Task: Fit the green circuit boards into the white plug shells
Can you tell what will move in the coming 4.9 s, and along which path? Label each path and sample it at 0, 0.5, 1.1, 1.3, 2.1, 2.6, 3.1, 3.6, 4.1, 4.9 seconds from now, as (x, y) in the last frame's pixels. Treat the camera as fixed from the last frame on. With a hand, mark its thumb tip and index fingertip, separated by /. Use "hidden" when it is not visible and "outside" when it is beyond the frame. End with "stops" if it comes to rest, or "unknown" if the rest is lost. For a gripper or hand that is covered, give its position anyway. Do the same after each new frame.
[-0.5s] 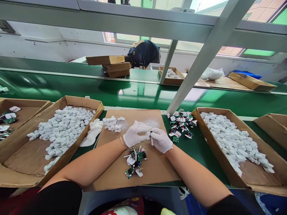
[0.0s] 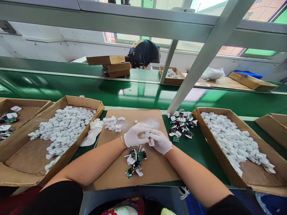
left hand: (150, 141)/(153, 131) (152, 143)/(152, 135) (152, 142)/(153, 133) (154, 141)/(155, 135) (152, 140)/(152, 129) (153, 139)/(155, 129) (151, 138)/(155, 129) (150, 142)/(153, 135) (150, 144)/(154, 131) (150, 139)/(149, 136)
right hand: (149, 134)/(149, 139) (147, 141)/(150, 141) (150, 131)/(153, 141) (146, 134)/(147, 137) (149, 134)/(149, 139) (151, 132)/(152, 139) (150, 134)/(151, 139) (150, 137)/(150, 138) (150, 136)/(152, 140) (146, 139)/(149, 141)

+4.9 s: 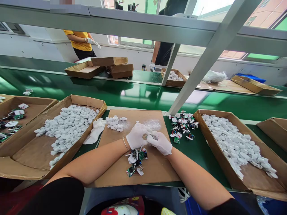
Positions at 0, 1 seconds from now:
white plug shell with circuit board: (146, 137) (146, 101)
left hand: (151, 139)/(150, 136) (149, 101)/(146, 98)
right hand: (148, 139)/(151, 141) (146, 137)/(149, 124)

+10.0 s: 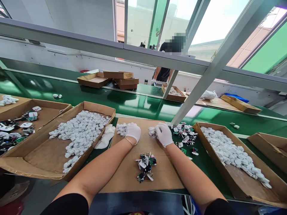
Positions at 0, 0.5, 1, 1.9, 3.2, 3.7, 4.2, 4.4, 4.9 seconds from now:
handful of white plug shells: (154, 131) (162, 130) stops
green circuit board with white tag: hidden hidden hidden hidden (154, 132) (153, 137) (150, 133) stops
left hand: (136, 130)/(136, 130) (134, 127)/(134, 128) (150, 133)/(150, 132) (155, 139)/(154, 138) (151, 130)/(148, 134) (153, 139)/(155, 134) (151, 136)/(151, 131) stops
right hand: (157, 127)/(156, 127) (150, 142)/(148, 141) (154, 137)/(153, 134) (154, 138)/(153, 134) (158, 140)/(155, 139) (153, 143)/(153, 137) (159, 136)/(157, 130) (158, 136)/(156, 131) (157, 138)/(155, 132)

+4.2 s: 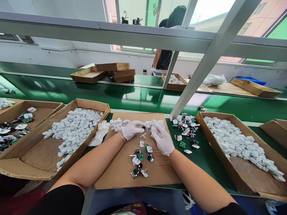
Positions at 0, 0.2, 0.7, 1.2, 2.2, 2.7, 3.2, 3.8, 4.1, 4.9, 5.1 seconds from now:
white plug shell half: (141, 127) (141, 127) (141, 127) (143, 130) (143, 131) (141, 129) (141, 128) (142, 131) (143, 132) stops
green circuit board with white tag: (144, 128) (144, 129) (144, 128) (145, 131) (145, 132) (143, 129) (143, 129) (144, 131) (144, 134) stops
left hand: (144, 131)/(145, 126) (145, 132)/(146, 126) (145, 130)/(145, 125) (146, 134)/(145, 130) (146, 135)/(146, 130) (145, 132)/(144, 126) (143, 131)/(143, 125) (145, 136)/(145, 128) (146, 139)/(146, 130) stops
right hand: (152, 131)/(152, 124) (152, 131)/(150, 126) (151, 133)/(150, 127) (153, 130)/(151, 129) (157, 127)/(153, 130) (155, 132)/(154, 132) (152, 132)/(151, 128) (153, 132)/(151, 128) (153, 130)/(152, 127) (152, 136)/(152, 130) (152, 136)/(153, 131)

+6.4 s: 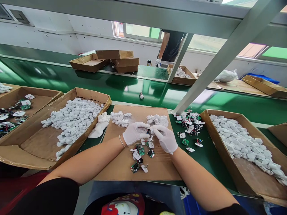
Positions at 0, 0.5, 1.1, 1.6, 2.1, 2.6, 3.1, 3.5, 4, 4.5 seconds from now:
white plug shell half: (147, 130) (145, 130) (144, 127) (146, 132) (145, 137) (145, 138) (147, 135) (146, 128) (149, 138) (147, 140)
green circuit board with white tag: (149, 131) (147, 130) (146, 128) (148, 133) (147, 136) (145, 139) hidden hidden hidden hidden
white plug shell cover: hidden hidden (150, 129) (151, 133) (149, 137) (149, 137) (149, 134) (148, 127) (151, 137) (150, 139)
left hand: (150, 138)/(149, 129) (151, 137)/(148, 128) (150, 134)/(149, 127) (150, 140)/(154, 126) (153, 141)/(156, 137) (152, 143)/(157, 135) (152, 142)/(153, 133) (149, 133)/(150, 127) (152, 145)/(154, 135) (154, 145)/(156, 139)
right hand: (153, 131)/(151, 128) (153, 132)/(148, 128) (151, 134)/(147, 127) (150, 137)/(150, 132) (147, 139)/(149, 141) (148, 139)/(146, 137) (151, 138)/(148, 133) (151, 134)/(153, 129) (149, 139)/(148, 137) (148, 143)/(148, 141)

